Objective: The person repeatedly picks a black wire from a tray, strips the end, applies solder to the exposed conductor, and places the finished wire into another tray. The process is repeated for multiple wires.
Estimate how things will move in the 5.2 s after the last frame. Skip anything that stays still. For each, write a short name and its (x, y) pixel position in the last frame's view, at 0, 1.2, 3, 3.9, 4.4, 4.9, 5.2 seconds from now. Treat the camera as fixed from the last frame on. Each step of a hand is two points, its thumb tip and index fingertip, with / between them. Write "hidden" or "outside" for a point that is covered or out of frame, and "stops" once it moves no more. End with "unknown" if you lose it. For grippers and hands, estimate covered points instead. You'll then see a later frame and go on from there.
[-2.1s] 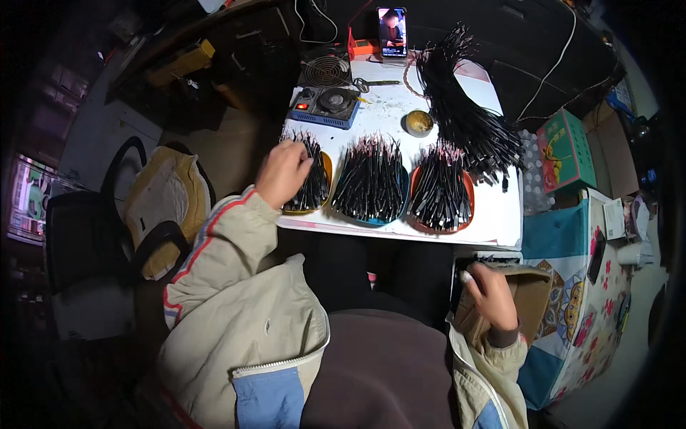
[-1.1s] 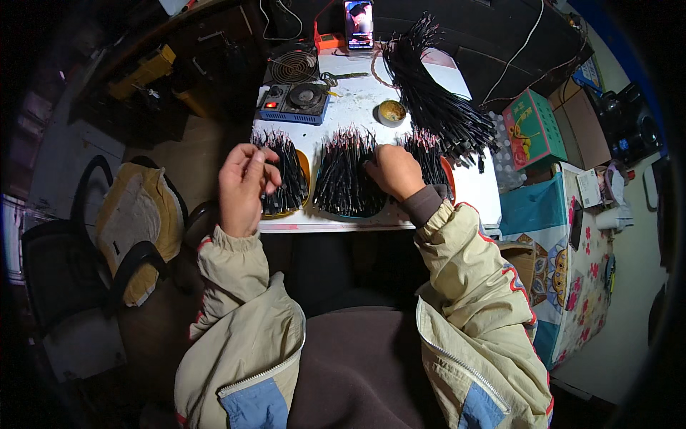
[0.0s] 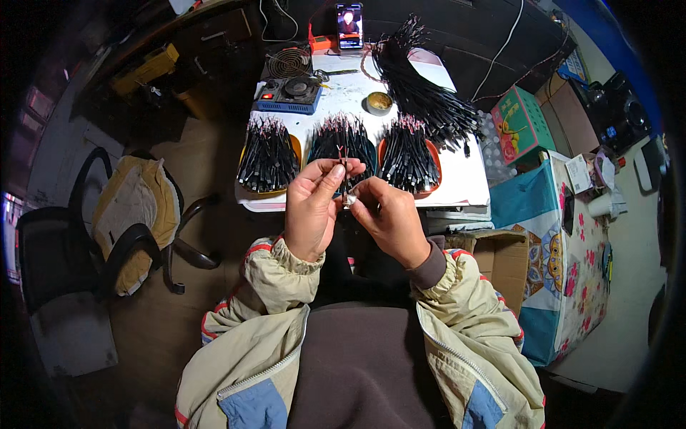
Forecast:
black wire bunch with stripped ends: (344, 182) (364, 203) (357, 198) (370, 196) (377, 203) (380, 208) (384, 211)
left hand: (337, 167)/(349, 163) (355, 197)/(366, 198) (353, 195)/(361, 195) (366, 188)/(376, 187) (374, 201)/(381, 200) (373, 206)/(380, 203) (376, 210)/(385, 210)
right hand: (352, 204)/(359, 195) (378, 194)/(371, 188) (418, 143)/(425, 146) (392, 208)/(390, 192) (389, 198)/(392, 194) (395, 201)/(390, 197) (397, 199)/(389, 194)

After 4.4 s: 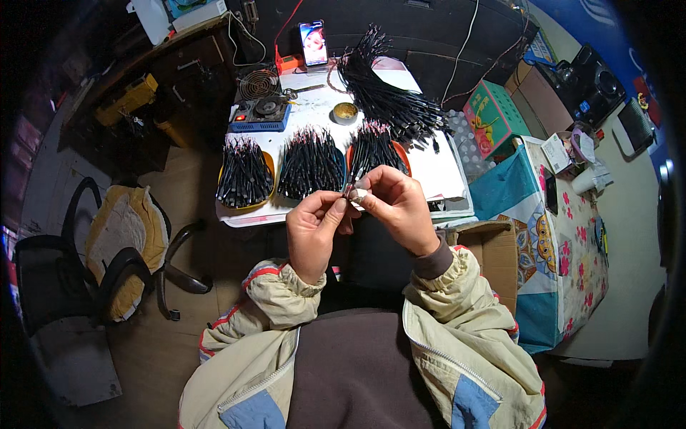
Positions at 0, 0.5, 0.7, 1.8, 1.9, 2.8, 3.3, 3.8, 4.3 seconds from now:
black wire bunch with stripped ends: (346, 202) (350, 207) (354, 209) (330, 204) (332, 204) (309, 208) (324, 227) (326, 219) (332, 218)
left hand: (343, 200)/(350, 199) (343, 206)/(350, 202) (345, 209)/(355, 208) (330, 203)/(339, 213) (331, 203)/(340, 212) (290, 161)/(305, 167) (319, 216)/(332, 227) (322, 215)/(336, 220) (326, 218)/(338, 217)
right hand: (356, 196)/(360, 192) (363, 198)/(359, 195) (365, 196)/(358, 193) (400, 93)/(401, 90) (401, 89)/(402, 87) (381, 287)/(382, 278) (352, 188)/(341, 180) (347, 198)/(345, 193) (342, 218)/(341, 209)

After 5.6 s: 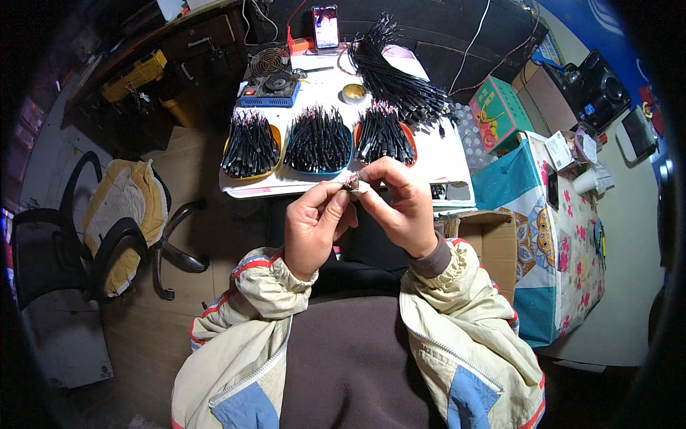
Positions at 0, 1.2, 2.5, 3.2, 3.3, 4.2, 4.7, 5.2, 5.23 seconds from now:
black wire bunch with stripped ends: (348, 191) (355, 208) (350, 213) (363, 219) (364, 221) (364, 225) (357, 225) (357, 230) (349, 227)
left hand: (345, 194)/(356, 193) (351, 209)/(364, 216) (345, 213)/(352, 224) (354, 227)/(357, 216) (353, 227)/(356, 216) (360, 234)/(363, 228) (354, 230)/(358, 233) (346, 228)/(352, 223) (341, 225)/(348, 220)
right hand: (362, 188)/(360, 182) (365, 191)/(351, 190) (384, 203)/(382, 186) (376, 218)/(373, 218) (377, 216)/(370, 222) (384, 228)/(382, 214) (373, 232)/(369, 207) (393, 223)/(389, 211) (401, 213)/(397, 201)

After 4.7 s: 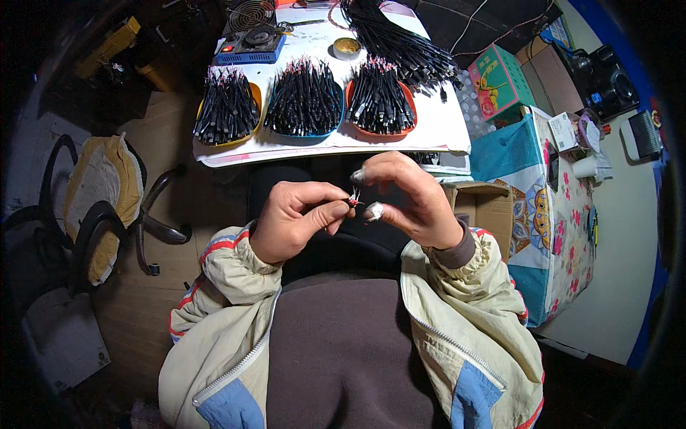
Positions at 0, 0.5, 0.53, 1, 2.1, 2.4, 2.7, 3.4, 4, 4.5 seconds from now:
black wire bunch with stripped ends: (350, 202) (350, 208) (341, 204) (351, 211) (353, 213) (359, 217) (357, 210) (354, 68) (340, 45) (344, 51)
left hand: (347, 208)/(352, 211) (338, 206)/(345, 200) (332, 203)/(340, 196) (337, 210)/(349, 208) (347, 214)/(354, 209) (348, 213)/(363, 214) (349, 213)/(357, 203) (343, 75)/(343, 67) (332, 50)/(331, 50) (330, 53)/(328, 52)
right hand: (369, 210)/(365, 181) (391, 198)/(388, 186) (400, 187)/(398, 175) (369, 213)/(366, 196) (374, 218)/(366, 212) (372, 218)/(376, 204) (374, 215)/(369, 195) (375, 172)/(369, 168) (353, 194)/(345, 191) (349, 196)/(341, 192)

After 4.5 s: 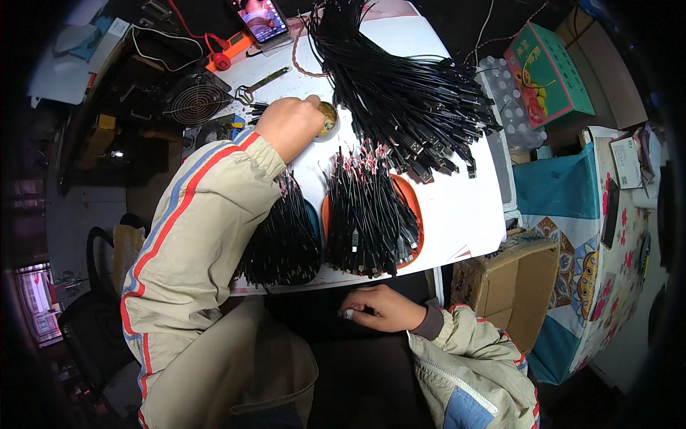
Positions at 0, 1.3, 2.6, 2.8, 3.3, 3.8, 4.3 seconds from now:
black wire bunch with stripped ends: (323, 113) (207, 143) (184, 193) (240, 331) (519, 415) (497, 266) hidden
left hand: (304, 123)/(301, 122) (204, 143)/(201, 138) (182, 198)/(177, 194) (238, 335)/(229, 326) (362, 370)/(374, 341) (395, 346)/(404, 337) (226, 258)/(229, 253)
right hand: (351, 316)/(343, 310) (351, 305)/(343, 299) (347, 315)/(345, 310) (320, 335)/(311, 316) (530, 416)/(532, 396) (491, 270)/(490, 277) (514, 269)/(518, 279)

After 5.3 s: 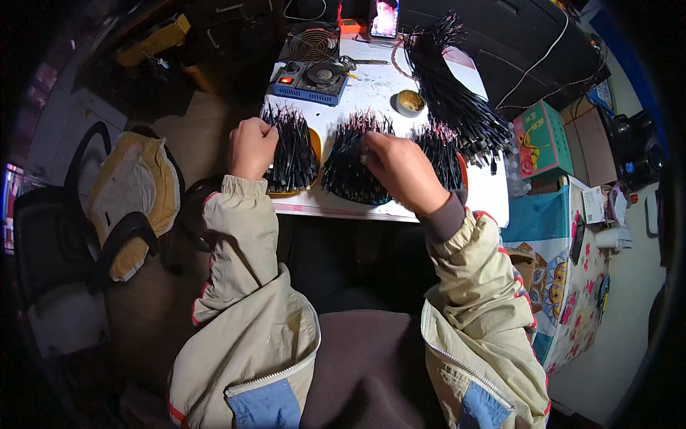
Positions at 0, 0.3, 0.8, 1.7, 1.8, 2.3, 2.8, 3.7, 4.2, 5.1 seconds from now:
short black wire: hidden (275, 148) (324, 155) (324, 154) (325, 155) (326, 167) (330, 163) (382, 225) (418, 254) (425, 258)
short black wire: hidden hidden hidden hidden hidden hidden (374, 122) (384, 242) (422, 248) (430, 253)
left hand: (275, 129)/(268, 136) (273, 136)/(278, 136) (327, 151)/(322, 151) (323, 143)/(324, 149) (322, 142)/(324, 147) (324, 154)/(328, 158) (327, 154)/(332, 157) (379, 209)/(388, 211) (408, 246)/(421, 242) (419, 261)/(424, 255)
right hand: (369, 161)/(372, 157) (348, 158)/(338, 156) (376, 163)/(360, 157) (351, 148)/(342, 147) (353, 149)/(343, 148) (373, 149)/(364, 144) (393, 118)/(389, 111) (398, 263)/(399, 252) (417, 297)/(414, 293) (437, 256)/(439, 250)

